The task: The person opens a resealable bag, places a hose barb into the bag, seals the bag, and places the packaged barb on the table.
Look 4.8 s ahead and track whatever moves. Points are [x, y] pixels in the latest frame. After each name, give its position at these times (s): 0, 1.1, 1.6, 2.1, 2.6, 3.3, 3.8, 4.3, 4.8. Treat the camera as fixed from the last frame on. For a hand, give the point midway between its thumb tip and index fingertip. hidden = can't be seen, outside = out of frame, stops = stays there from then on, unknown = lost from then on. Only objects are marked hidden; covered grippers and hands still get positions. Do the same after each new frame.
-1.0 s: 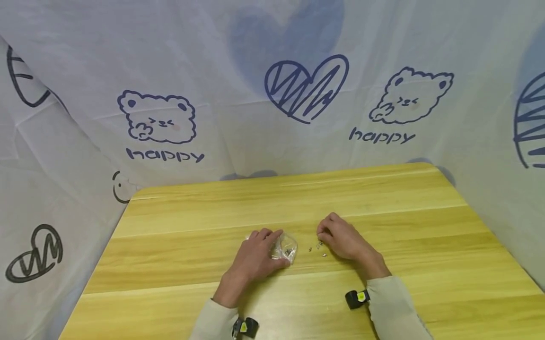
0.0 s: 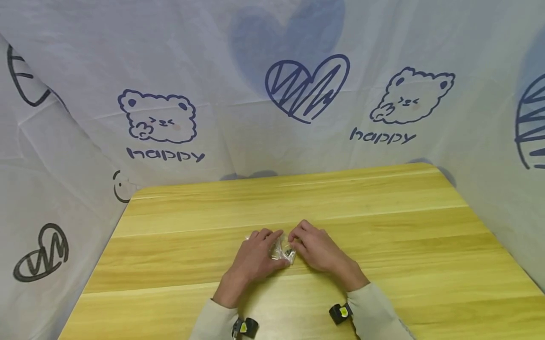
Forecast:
small metal hose barb: [322, 243] [322, 243] [321, 242] [321, 243] [319, 238] [294, 243] [289, 245] hidden hidden
right hand: [289, 239] [318, 237] [319, 240] [318, 241] [315, 236] [292, 240] [287, 241] [300, 232] [316, 235]

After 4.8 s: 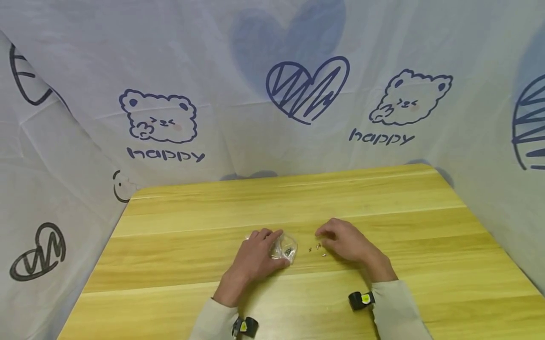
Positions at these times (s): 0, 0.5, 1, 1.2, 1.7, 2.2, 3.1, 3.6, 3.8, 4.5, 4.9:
small metal hose barb: [319, 245] [319, 245] [320, 247] [320, 246] [320, 239] [302, 238] [294, 241] hidden hidden hidden hidden
right hand: [315, 235] [317, 242] [316, 245] [316, 245] [316, 238] [301, 235] [292, 238] [305, 230] [310, 232] [320, 251] [319, 252]

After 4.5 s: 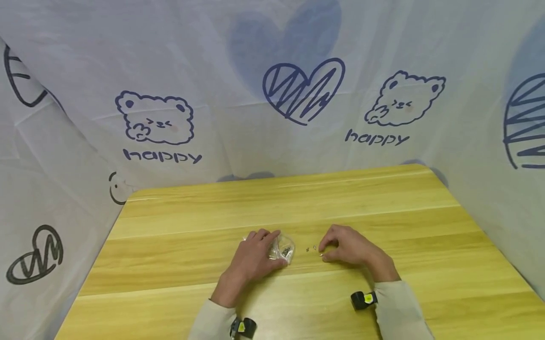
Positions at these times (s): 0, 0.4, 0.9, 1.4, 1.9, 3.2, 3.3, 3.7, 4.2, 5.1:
small metal hose barb: [321, 254] [321, 254] [321, 250] [303, 244] [287, 248] hidden hidden hidden hidden hidden
right hand: [317, 251] [317, 252] [317, 246] [300, 239] [285, 245] [311, 235] [312, 238] [312, 246] [312, 249] [306, 239]

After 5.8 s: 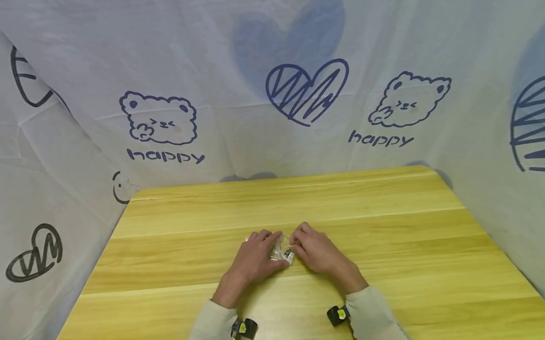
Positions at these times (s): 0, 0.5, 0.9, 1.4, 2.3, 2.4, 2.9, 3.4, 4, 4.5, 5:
small metal hose barb: [309, 252] [309, 252] [309, 252] [309, 252] [308, 250] [309, 249] [301, 243] [289, 248] hidden hidden hidden
left hand: [283, 243] [283, 243] [283, 243] [283, 243] [283, 243] [283, 243] [283, 243] [283, 242] [283, 242] [281, 239] [269, 244]
right hand: [289, 243] [289, 242] [300, 237] [306, 246] [305, 248] [305, 248] [298, 243] [287, 245] [290, 241] [294, 235] [292, 246]

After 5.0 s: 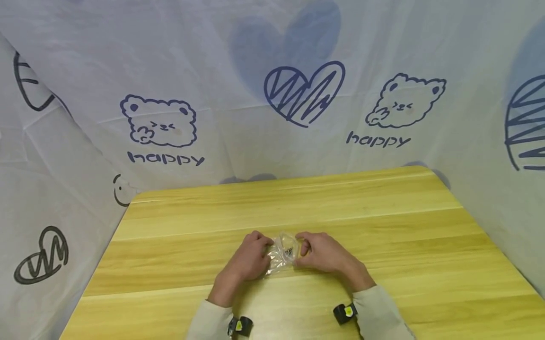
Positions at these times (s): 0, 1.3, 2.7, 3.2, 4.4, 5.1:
clear resealable plastic bag: [282, 254] [290, 255] [299, 248] [299, 244] stops
left hand: [269, 245] [280, 259] [279, 228] [274, 225] [269, 219] [271, 221]
right hand: [292, 246] [302, 229] [307, 218] [311, 216] stops

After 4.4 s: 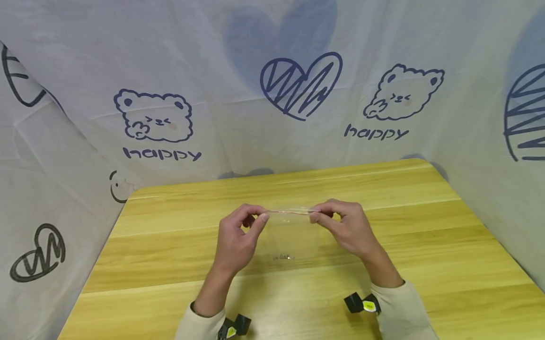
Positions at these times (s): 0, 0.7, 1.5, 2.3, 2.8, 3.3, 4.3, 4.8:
clear resealable plastic bag: [291, 235] [293, 237] [292, 235] [294, 237] [293, 241] [294, 244] [294, 248] [294, 243]
left hand: [267, 213] [268, 215] [271, 217] [281, 221] [285, 223] [287, 225] [269, 227] [270, 215]
right hand: [307, 213] [310, 212] [301, 217] [298, 220] [294, 224] [292, 225] [314, 224] [304, 212]

